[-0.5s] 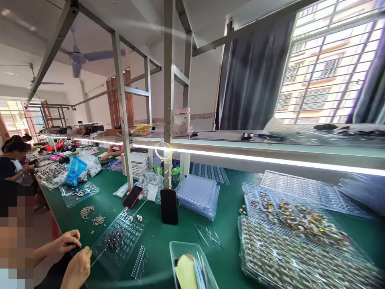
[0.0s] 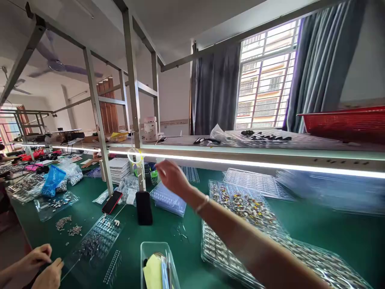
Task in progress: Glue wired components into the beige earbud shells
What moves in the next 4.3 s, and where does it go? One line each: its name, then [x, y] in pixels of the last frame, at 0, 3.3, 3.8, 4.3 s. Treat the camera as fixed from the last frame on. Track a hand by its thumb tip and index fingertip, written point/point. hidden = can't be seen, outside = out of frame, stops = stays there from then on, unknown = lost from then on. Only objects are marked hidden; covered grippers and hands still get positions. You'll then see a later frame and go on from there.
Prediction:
clear plastic box of tools: [158, 268] [150, 174] stops
right hand: [156, 172]/[154, 171] [112, 213]/[122, 215] unknown

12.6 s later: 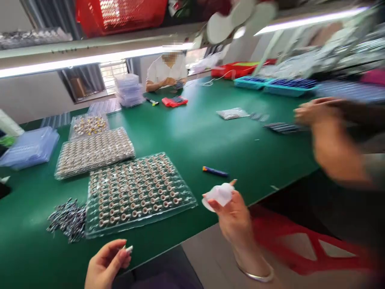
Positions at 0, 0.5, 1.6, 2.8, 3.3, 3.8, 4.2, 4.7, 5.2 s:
beige earbud shell: hidden [132, 254] [134, 249] [134, 249] [132, 250] [140, 255] [144, 266] [147, 267] [147, 269]
translucent glue bottle with needle tip: [219, 196] [176, 234] [169, 260] [169, 261] [188, 224] [205, 191] stops
right hand: [212, 198]/[219, 190] [180, 241]/[173, 223] [170, 275]/[169, 253] [171, 274]/[169, 253] unknown

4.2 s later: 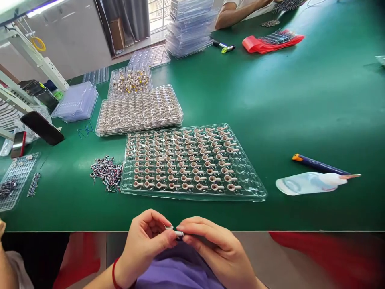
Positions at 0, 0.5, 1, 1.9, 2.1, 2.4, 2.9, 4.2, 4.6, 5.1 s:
beige earbud shell: [176, 233] [180, 236] [181, 238] [182, 240] [182, 241] [186, 243] [189, 245] [189, 239] [185, 239] [181, 242]
left hand: [178, 234]/[169, 230] [181, 236]/[170, 232] [182, 239]/[170, 235] [183, 242]/[171, 237] [184, 242]/[172, 237] [185, 244]/[175, 240] [189, 246]/[178, 241] [187, 237]/[189, 240] [188, 247]/[190, 263] [181, 248]/[187, 279]
right hand: [186, 236]/[179, 233] [187, 242]/[182, 240] [189, 245]/[185, 242] [190, 246]/[185, 244] [190, 248]/[184, 248] [192, 248]/[184, 240] [196, 247]/[190, 246] [191, 242]/[187, 239] [187, 241]/[185, 246] [183, 245]/[179, 248]

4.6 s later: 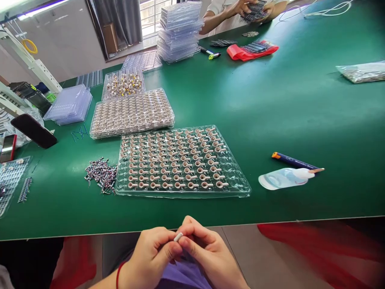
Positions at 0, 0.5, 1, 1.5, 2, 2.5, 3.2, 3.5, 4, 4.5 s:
beige earbud shell: [178, 237] [175, 240] [174, 246] [169, 245] [167, 239] [168, 238] [167, 236] [166, 239] [171, 247] [172, 248]
left hand: [181, 244]/[184, 260] [175, 245]/[181, 276] [181, 255]/[180, 261] [170, 247]/[174, 263] [165, 235]/[171, 256] [168, 234]/[172, 253] [167, 233]/[172, 253] [168, 238]/[172, 257] [168, 245]/[172, 269] [168, 249]/[172, 271]
right hand: [180, 238]/[178, 243] [176, 242]/[173, 246] [174, 247]/[175, 251] [170, 245]/[167, 251] [168, 235]/[169, 252] [167, 231]/[167, 247] [167, 231]/[168, 246] [168, 238]/[167, 248] [171, 249]/[172, 255] [174, 243]/[168, 255]

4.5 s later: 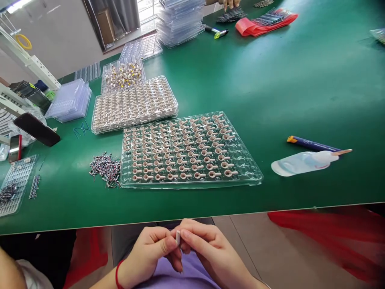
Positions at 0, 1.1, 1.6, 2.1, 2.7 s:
left hand: [175, 239]/[179, 260] [170, 233]/[174, 261] [170, 233]/[172, 260] [173, 234]/[178, 260] [174, 235]/[182, 257]
right hand: [180, 233]/[175, 244] [179, 223]/[174, 238] [182, 224]/[175, 237] [184, 225]/[177, 238] [183, 238]/[182, 241]

